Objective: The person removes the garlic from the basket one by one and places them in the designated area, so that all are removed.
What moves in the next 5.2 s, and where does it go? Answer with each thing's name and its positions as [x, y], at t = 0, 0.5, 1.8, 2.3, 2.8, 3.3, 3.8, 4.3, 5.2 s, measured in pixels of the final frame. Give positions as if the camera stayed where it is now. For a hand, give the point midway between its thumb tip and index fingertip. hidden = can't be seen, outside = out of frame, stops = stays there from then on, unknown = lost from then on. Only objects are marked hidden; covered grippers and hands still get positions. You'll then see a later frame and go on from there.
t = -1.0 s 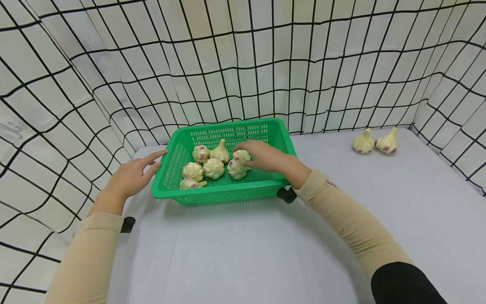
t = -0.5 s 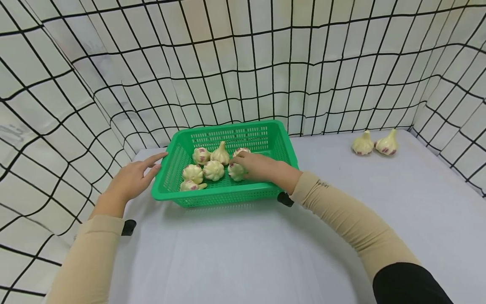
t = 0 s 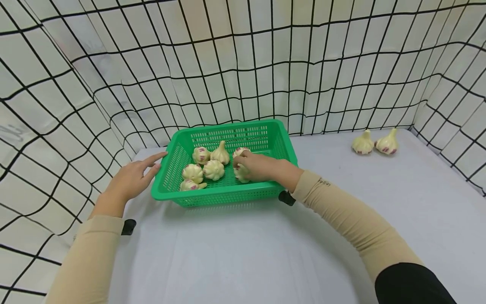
white garlic bulb with purple streaks: [242, 172] [247, 172] [256, 159] [265, 148] [281, 141] [300, 137] [320, 133] [341, 128] [373, 131]
right hand: [228, 173] [232, 174] [244, 162] [255, 153] [271, 147] [289, 141] [309, 136] [329, 130] [361, 133]

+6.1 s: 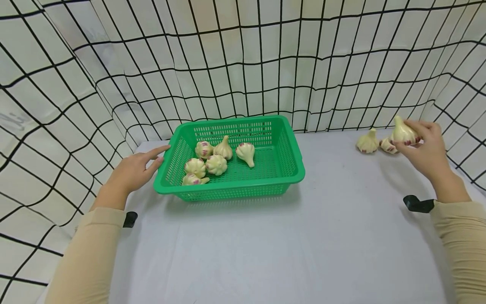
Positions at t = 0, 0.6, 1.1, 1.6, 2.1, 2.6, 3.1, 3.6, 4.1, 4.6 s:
white garlic bulb with purple streaks: [404, 134] [419, 139] [431, 141] [425, 144] [421, 149] stops
right hand: [388, 131] [405, 134] [416, 135] [413, 141] [413, 146] [412, 145] [414, 145] [423, 142] [421, 129] [399, 119]

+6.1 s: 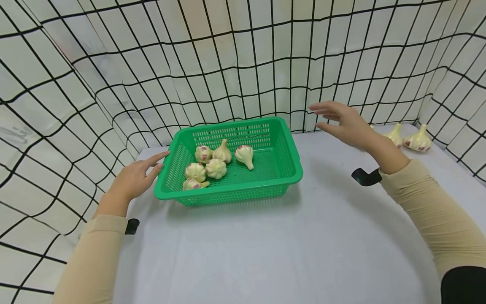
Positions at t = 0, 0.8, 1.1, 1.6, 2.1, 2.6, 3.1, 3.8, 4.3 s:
white garlic bulb with purple streaks: [244, 155] [244, 155] [244, 155] [244, 155] [244, 155] [245, 155] [251, 156] [254, 157] [252, 152]
right hand: [303, 118] [253, 108] [238, 110] [226, 121] [227, 148] [235, 151] [240, 154] [242, 155] [243, 151]

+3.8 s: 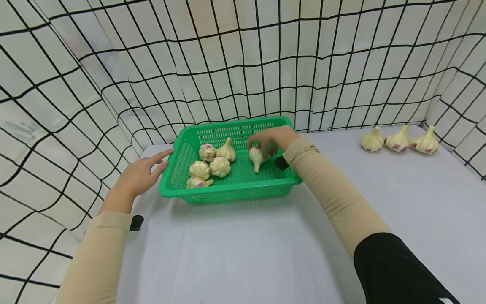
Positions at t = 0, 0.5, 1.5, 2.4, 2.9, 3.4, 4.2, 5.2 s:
white garlic bulb with purple streaks: [258, 156] [257, 151] [257, 139] [280, 135] [297, 135] [328, 136] [370, 139] [379, 153]
right hand: [247, 154] [247, 150] [247, 140] [272, 136] [290, 136] [319, 137] [360, 140] [371, 151]

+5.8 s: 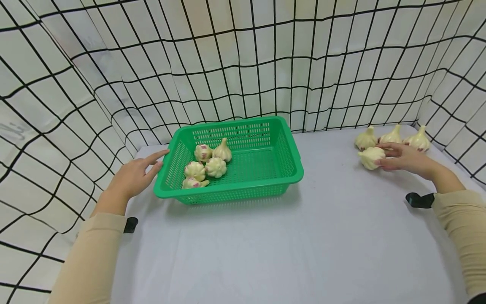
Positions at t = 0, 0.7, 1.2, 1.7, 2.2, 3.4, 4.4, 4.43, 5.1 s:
right hand: [365, 155] [369, 157] [370, 160] [371, 159] [377, 159] [341, 128] [274, 117] [271, 117] [231, 115]

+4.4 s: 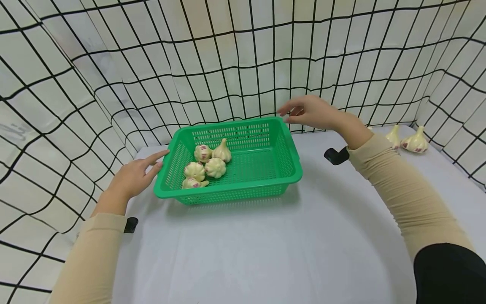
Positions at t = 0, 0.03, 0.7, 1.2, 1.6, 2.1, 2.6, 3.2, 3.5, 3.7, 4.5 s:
cream-white garlic bulb: [215, 168] [215, 168] [215, 168] [215, 168] [215, 168] [215, 168] [225, 169] [230, 170] [232, 170] [232, 170] [233, 153]
right hand: [273, 118] [270, 117] [231, 116] [207, 135] [200, 154] [199, 161] [209, 166] [210, 168] [213, 170] [213, 170] [217, 154]

